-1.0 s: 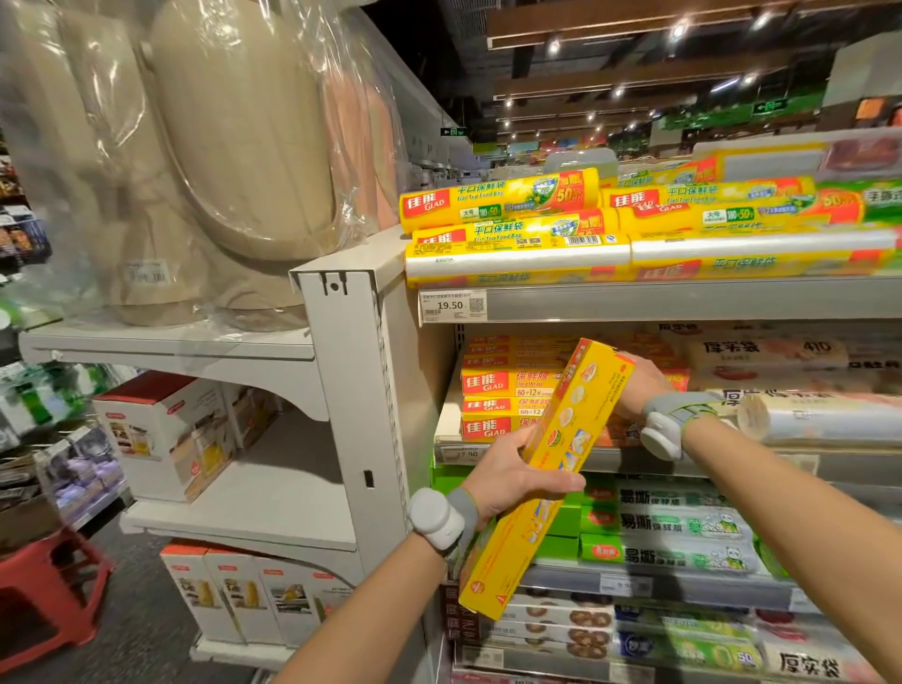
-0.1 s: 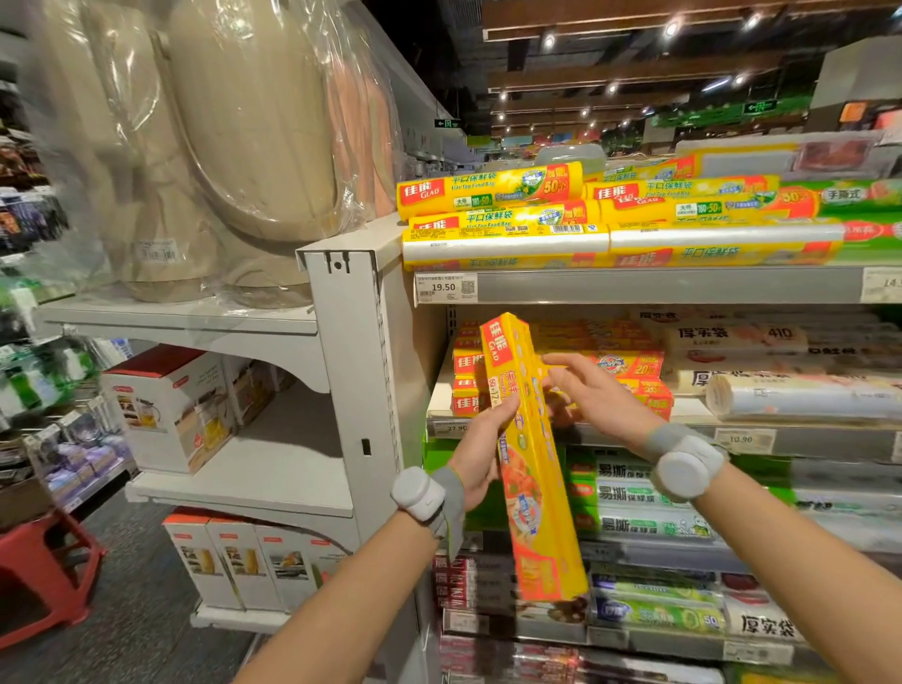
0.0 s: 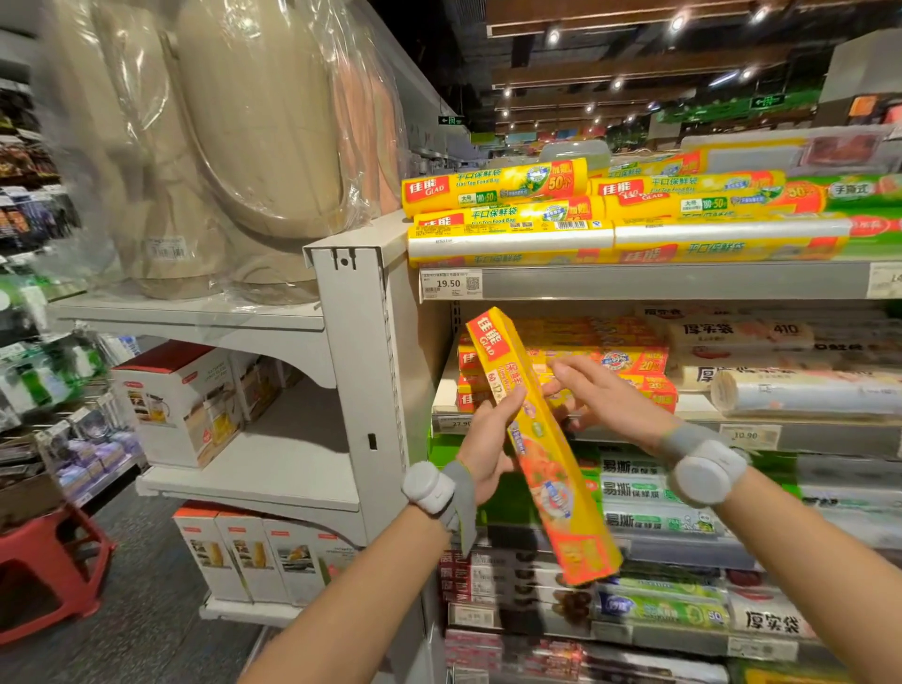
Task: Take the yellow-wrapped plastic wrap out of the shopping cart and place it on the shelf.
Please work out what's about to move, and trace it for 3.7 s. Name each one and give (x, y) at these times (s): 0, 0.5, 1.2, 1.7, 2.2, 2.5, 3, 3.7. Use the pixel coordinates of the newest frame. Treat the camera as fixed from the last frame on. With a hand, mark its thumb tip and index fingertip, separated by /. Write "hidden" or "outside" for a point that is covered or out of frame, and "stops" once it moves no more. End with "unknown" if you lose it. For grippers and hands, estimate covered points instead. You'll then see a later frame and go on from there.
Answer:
yellow plastic wrap box: (543, 444) (537, 374) (546, 368) (568, 367) stops
left hand: (529, 387)/(531, 396) (558, 393)/(549, 421) (503, 378)/(476, 355) (499, 374)/(469, 344) (475, 330)/(450, 340) (475, 335)/(484, 352) (481, 344)/(486, 358) (473, 334)/(480, 353)
right hand: (548, 368)/(541, 368) (583, 420)/(583, 359) (593, 383)/(609, 334) (623, 379)/(648, 363) (651, 333)/(645, 353) (662, 323)/(636, 349) stops

